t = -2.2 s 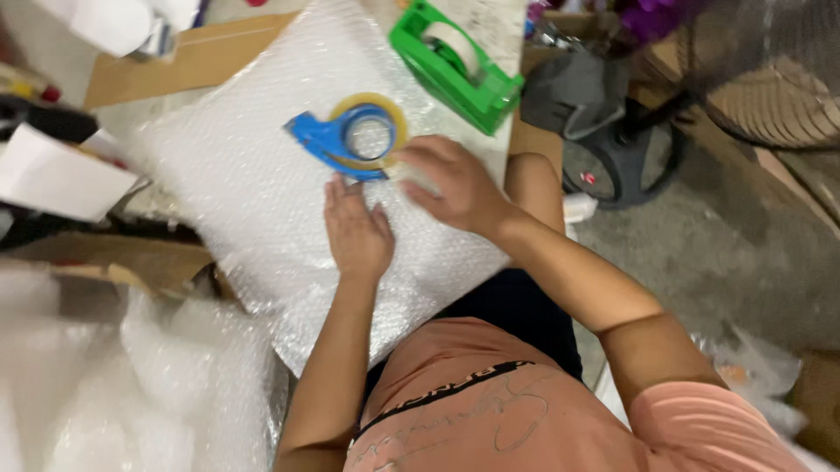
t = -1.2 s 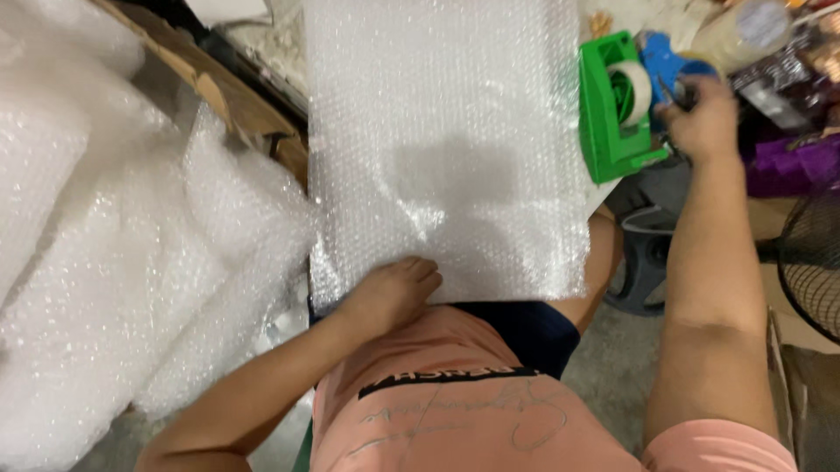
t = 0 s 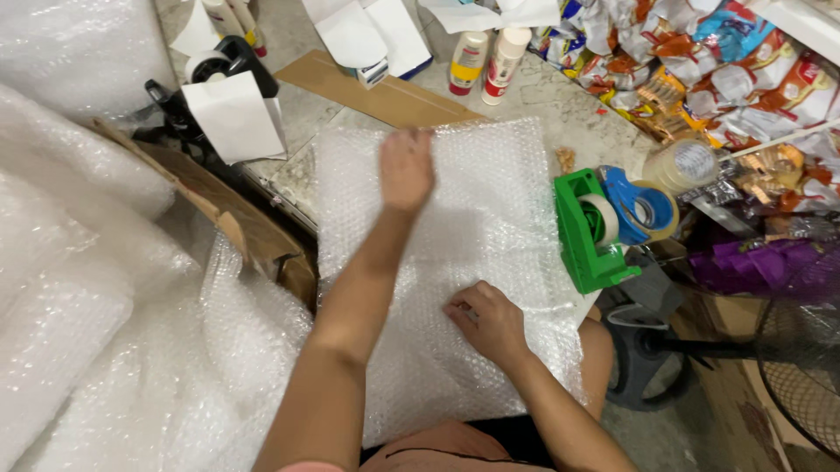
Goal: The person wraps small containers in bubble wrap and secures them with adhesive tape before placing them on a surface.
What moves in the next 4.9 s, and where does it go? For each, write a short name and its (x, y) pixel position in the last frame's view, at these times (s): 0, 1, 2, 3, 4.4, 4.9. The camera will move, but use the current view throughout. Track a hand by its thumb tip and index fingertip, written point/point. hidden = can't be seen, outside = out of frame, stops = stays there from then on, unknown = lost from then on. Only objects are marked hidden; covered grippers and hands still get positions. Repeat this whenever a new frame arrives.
banded pair of white bottles with red caps: (467, 62) (467, 62) (467, 62) (437, 76) (472, 307) (468, 331)
bubble wrap sheet: (444, 269) (639, 210) (417, 272) (441, 261) stops
white paper slip: (472, 13) hidden hidden outside (564, 353) (591, 279)
white paper slip: (528, 12) hidden hidden (517, 2) (560, 464) (514, 400)
left hand: (428, 158)/(433, 142) (504, 279)/(515, 272) (443, 259)/(438, 224) (464, 260)/(436, 221) (478, 300)/(467, 264) (517, 338)/(506, 328)
right hand: (447, 313)/(453, 305) (479, 272)/(466, 273) (450, 296)/(450, 271) (454, 82)/(452, 50) (585, 327)/(593, 300) (657, 266)/(660, 258)

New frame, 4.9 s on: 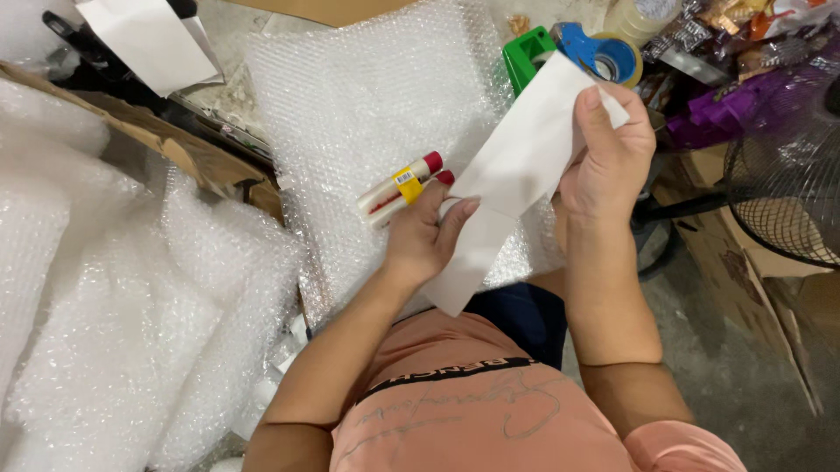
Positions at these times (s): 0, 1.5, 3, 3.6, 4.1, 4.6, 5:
blue packing tape dispenser: (598, 56) (598, 60) (651, 124) (593, 159) (565, 28) (572, 24) (583, 42)
banded pair of white bottles with red caps: (406, 187) (411, 177) (455, 264) (446, 238) (406, 155) (377, 150) (479, 123)
white paper slip: (538, 134) (577, 160) stops
white paper slip: (470, 260) (402, 257) (402, 257) (402, 257) (402, 257) (402, 257) (418, 263)
left hand: (470, 205)/(461, 200) (386, 161)/(419, 154) (491, 234)/(500, 206) (468, 291)/(483, 187) (419, 247)/(361, 50) (423, 192)/(388, 115) (424, 254)/(405, 212)
right hand: (595, 97)/(598, 90) (590, 107)/(611, 77) (663, 43)/(646, 57) (597, 162)/(594, 142) (556, 55)/(581, 20) (552, 23)/outside (475, 191)/(471, 137)

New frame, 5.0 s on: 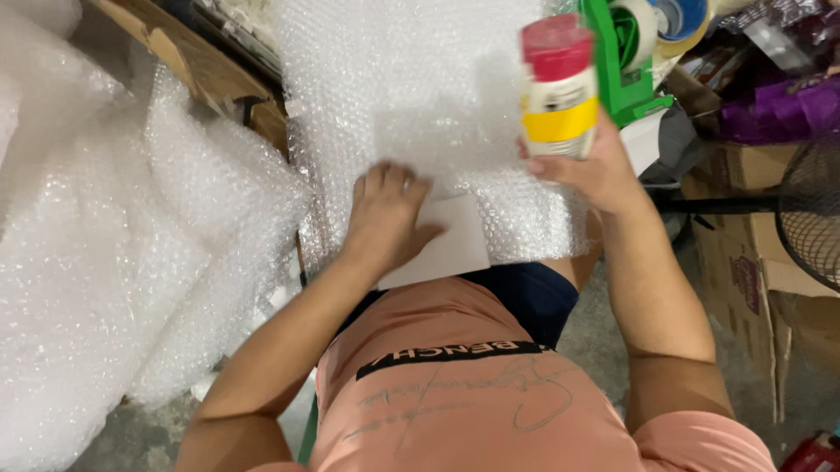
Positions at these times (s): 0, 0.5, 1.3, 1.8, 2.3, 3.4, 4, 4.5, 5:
banded pair of white bottles with red caps: (559, 98) (689, 123) (449, 165) (443, 158) (448, 98) hidden hidden hidden hidden
bubble wrap sheet: (427, 125) (430, 134) (412, 137) (410, 150) (428, 88) outside outside (500, 90) (518, 92)
white paper slip: (440, 243) (431, 242) (442, 202) hidden hidden hidden hidden hidden hidden
left hand: (442, 229)/(430, 178) (421, 238)/(406, 222) (402, 265)/(416, 244) (448, 183)/(436, 155) (442, 89)/(422, 65) outside (503, 47)/outside (473, 164)/(456, 100) (466, 164)/(457, 104)
right hand: (519, 173)/(529, 106) (632, 171)/(651, 121) (465, 204)/(444, 138) (463, 163)/(443, 133) (457, 117)/(460, 89) (470, 113)/(473, 97) (512, 102)/(517, 71) (477, 168)/(481, 159) (647, 90)/(654, 94)

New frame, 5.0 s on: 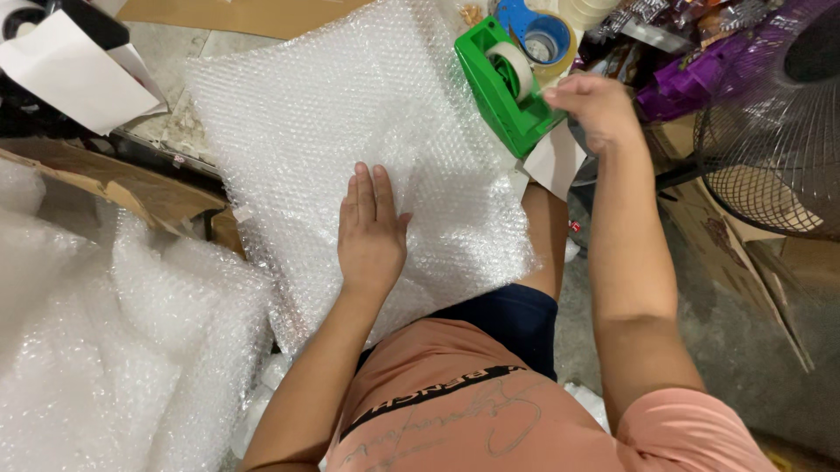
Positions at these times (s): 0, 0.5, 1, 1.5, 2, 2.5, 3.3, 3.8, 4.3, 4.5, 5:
blue packing tape dispenser: (538, 37) (538, 37) (538, 37) (538, 37) (538, 37) (538, 37) (522, 20) (547, 6) outside (498, 36) (481, 229)
bubble wrap sheet: (387, 170) (385, 176) (387, 175) (382, 175) (402, 206) (393, 217) (371, 188) (389, 182) (387, 189) (400, 193) (339, 173)
left hand: (406, 216)/(377, 171) (400, 214)/(373, 172) (405, 210)/(395, 206) (387, 210)/(370, 201) (406, 246)/(360, 207) (420, 277)/(391, 235) (380, 191)/(363, 150) (408, 194)/(360, 146) (413, 191)/(385, 151) (430, 205)/(391, 163) (330, 161)/(237, 119)
right hand: (547, 102)/(555, 103) (578, 127)/(588, 129) (400, 189)/(411, 192) (407, 187)/(410, 176) (435, 232)/(453, 188) (437, 250)/(428, 217) (537, 35)/(548, 10) outside (540, 30)/outside (484, 52)/outside (478, 244)/(452, 185)

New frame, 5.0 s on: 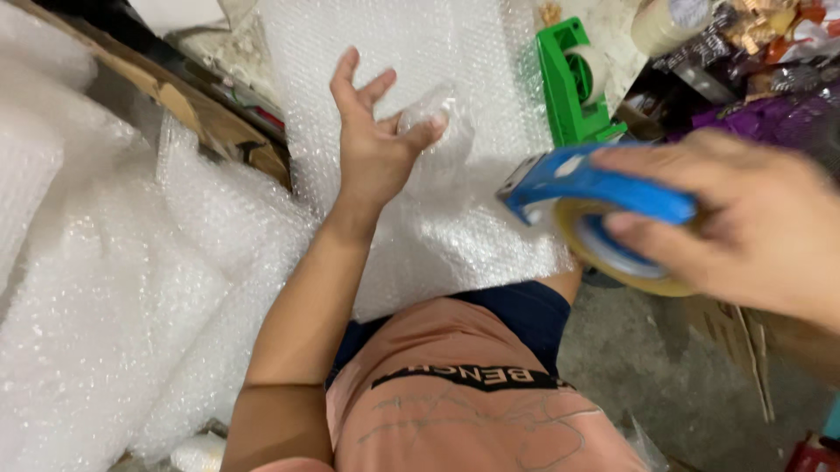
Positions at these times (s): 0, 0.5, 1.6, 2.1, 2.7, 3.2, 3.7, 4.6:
blue packing tape dispenser: (610, 210) (626, 182) (506, 84) (513, 95) (513, 95) (513, 95) (513, 95) (649, 97)
banded pair of white bottles with red caps: hidden hidden hidden hidden (464, 169) (463, 167) (460, 180) (452, 181)
bubble wrap sheet: (436, 131) (459, 167) (431, 151) (458, 156) (471, 185) (465, 170) (463, 180) (459, 181)
left hand: (437, 116)/(352, 50) (479, 182)/(383, 103) (424, 164)/(409, 109) (367, 219)/(415, 116) (503, 226)/(412, 136) (469, 213)/(459, 162) (481, 206)/(481, 141) (500, 206)/(491, 160)
right hand: (601, 223)/(586, 163) (629, 209)/(607, 133) (481, 141)/(472, 107) (426, 165)/(442, 131) (525, 168)/(495, 148) (488, 213)/(494, 151) (480, 182)/(503, 165) (675, 91)/outside

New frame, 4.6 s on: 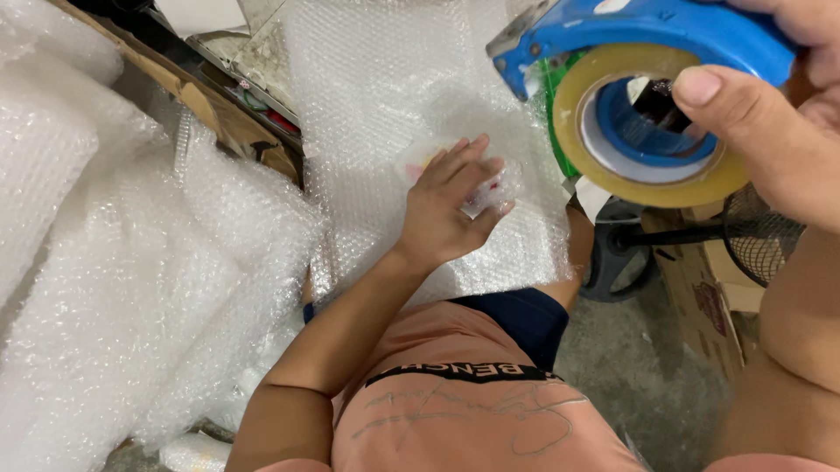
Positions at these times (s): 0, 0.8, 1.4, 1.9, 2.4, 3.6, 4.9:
blue packing tape dispenser: (643, 98) (556, 215) (576, 199) (547, 204) (505, 83) (500, 103) (500, 103)
bubble wrap sheet: (466, 181) (435, 135) (470, 164) (441, 130) (429, 142) (501, 181) (476, 188)
white paper slip: (591, 197) (591, 197) (591, 197) (591, 197) (591, 197) (627, 162) (466, 220)
left hand: (504, 207)/(497, 163) (444, 139)/(434, 107) (487, 183)/(431, 97) (445, 122)/(330, 42) (429, 155)/(422, 101) (499, 182)/(479, 147) (457, 220)/(467, 188)
right hand: (665, 91)/outside (558, 270)/(568, 200) (579, 263)/(558, 205) (551, 238)/(550, 175) (492, 130)/(476, 98) (583, 179)/(586, 167) (487, 204)/(488, 175)

